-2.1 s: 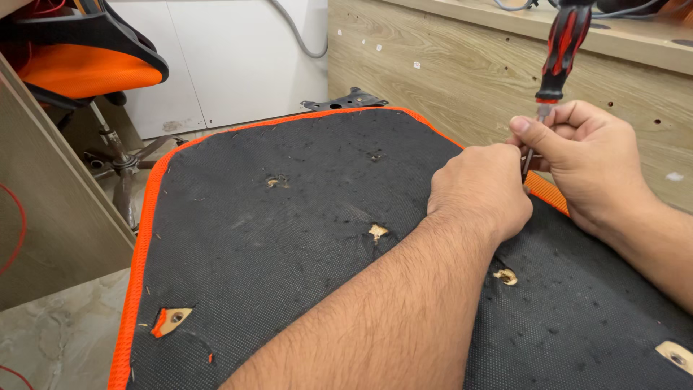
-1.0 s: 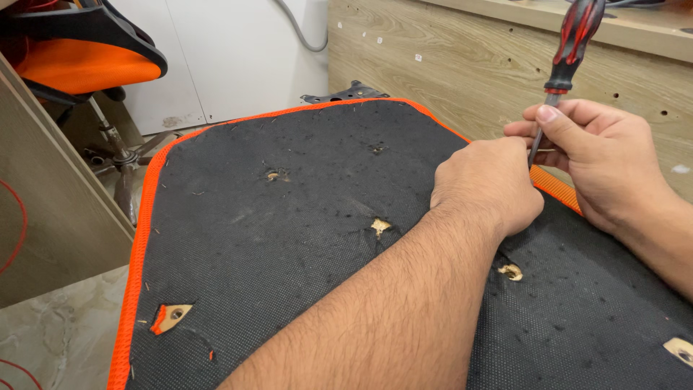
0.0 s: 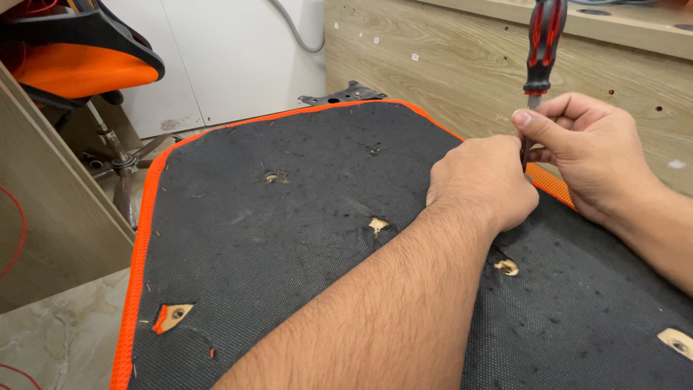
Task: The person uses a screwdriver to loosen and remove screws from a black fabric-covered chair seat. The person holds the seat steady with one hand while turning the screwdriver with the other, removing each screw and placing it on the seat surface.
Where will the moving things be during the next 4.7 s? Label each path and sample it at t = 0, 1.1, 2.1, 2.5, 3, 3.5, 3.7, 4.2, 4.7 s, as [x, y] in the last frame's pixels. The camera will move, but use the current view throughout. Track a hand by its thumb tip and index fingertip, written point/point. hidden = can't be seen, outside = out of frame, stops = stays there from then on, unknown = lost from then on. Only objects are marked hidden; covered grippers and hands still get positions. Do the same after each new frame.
red and black screwdriver: [539, 74] [555, 80] stops
left hand: [516, 184]/[512, 167] [513, 191]/[510, 169] [513, 193]/[510, 168] [514, 194]/[510, 172] [513, 194]/[506, 175] [516, 194]/[505, 178] [514, 192]/[506, 175] [512, 194]/[504, 176] [518, 188]/[518, 149]
right hand: [525, 116]/[526, 119] [529, 119]/[535, 126] [531, 119]/[526, 133] [532, 117]/[519, 132] [524, 122]/[527, 136] [532, 120]/[524, 130] [526, 122]/[524, 130] [524, 122]/[529, 132] [537, 119]/[530, 130]

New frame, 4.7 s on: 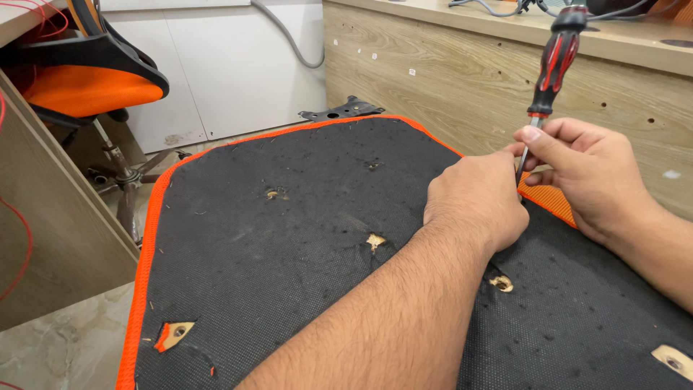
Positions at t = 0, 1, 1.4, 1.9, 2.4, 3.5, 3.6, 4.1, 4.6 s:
left hand: [513, 202]/[512, 163] [506, 202]/[503, 172] [510, 199]/[508, 176] stops

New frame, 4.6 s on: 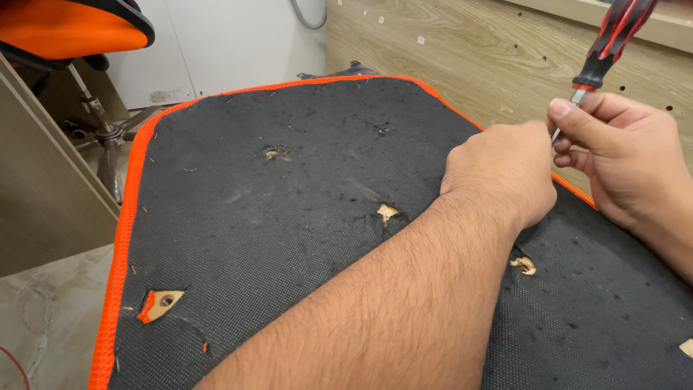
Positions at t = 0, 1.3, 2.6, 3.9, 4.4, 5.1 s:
left hand: [533, 180]/[534, 155] [530, 177]/[529, 153] [531, 179]/[532, 151] [530, 174]/[532, 156] [533, 166]/[535, 155] [535, 180]/[529, 168]
right hand: [561, 109]/[561, 123] [554, 110]/[556, 125] [556, 113]/[549, 125] [590, 89]/[551, 106] [612, 78]/[567, 85] [610, 83]/[576, 90]

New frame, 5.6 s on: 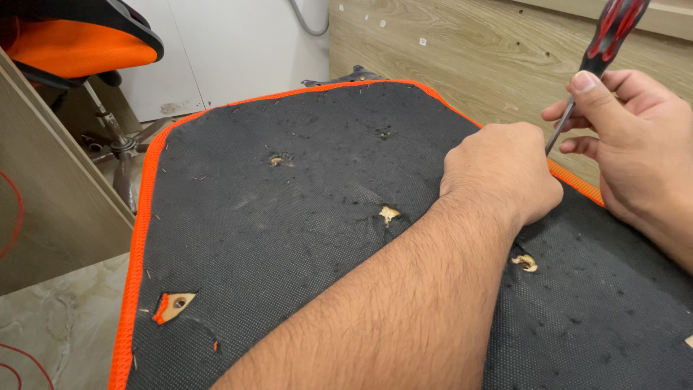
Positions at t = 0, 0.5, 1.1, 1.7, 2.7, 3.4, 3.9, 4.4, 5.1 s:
left hand: [535, 183]/[527, 166] [533, 179]/[527, 167] [529, 181]/[524, 166] [540, 161]/[533, 149] [537, 170]/[525, 169] [549, 170]/[525, 169] [532, 183]/[523, 172] [533, 191]/[521, 180] [533, 193]/[521, 178]
right hand: [583, 77]/[570, 88] [608, 76]/[568, 91] [591, 72]/[565, 85] [596, 82]/[562, 85] [571, 86]/[570, 85] [576, 84]/[572, 82] [580, 81]/[562, 94] [595, 80]/[565, 90] [586, 84]/[573, 83]

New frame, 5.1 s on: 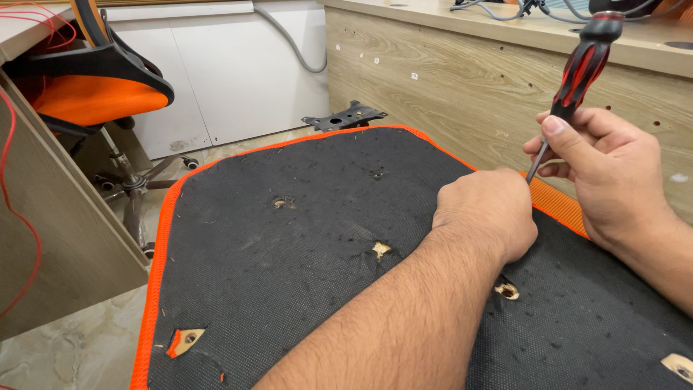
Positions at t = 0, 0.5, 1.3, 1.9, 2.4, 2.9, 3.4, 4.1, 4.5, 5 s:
red and black screwdriver: [562, 110] [585, 104] [593, 102] [589, 103] [584, 102] [580, 99] [577, 99] [532, 107] [527, 107] [545, 106]
left hand: [516, 224]/[505, 209] [514, 221]/[508, 214] [511, 221]/[508, 210] [529, 224]/[513, 214] [520, 210]/[512, 204] [514, 210]/[511, 199] [530, 211]/[511, 201] [517, 217]/[506, 196] stops
right hand: [553, 125]/[543, 123] [572, 115]/[563, 123] [578, 107]/[570, 112] [577, 113]/[568, 118] [572, 107]/[558, 107] [572, 108]/[557, 102] [568, 107]/[556, 100] [517, 151]/[517, 151] [516, 148]/[516, 150] [515, 149]/[522, 153]

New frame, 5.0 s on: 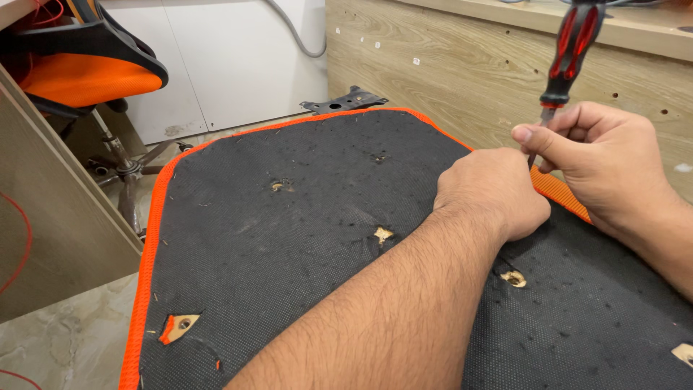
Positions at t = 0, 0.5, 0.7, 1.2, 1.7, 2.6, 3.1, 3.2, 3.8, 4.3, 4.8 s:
right hand: [524, 134]/[531, 138] [530, 129]/[532, 134] [531, 127]/[531, 138] [532, 130]/[538, 137] [545, 125]/[534, 135] [540, 131]/[527, 138] [536, 132]/[526, 138] [535, 130]/[528, 137] [528, 134]/[533, 140] [538, 132]/[529, 140] [533, 135]/[528, 139]

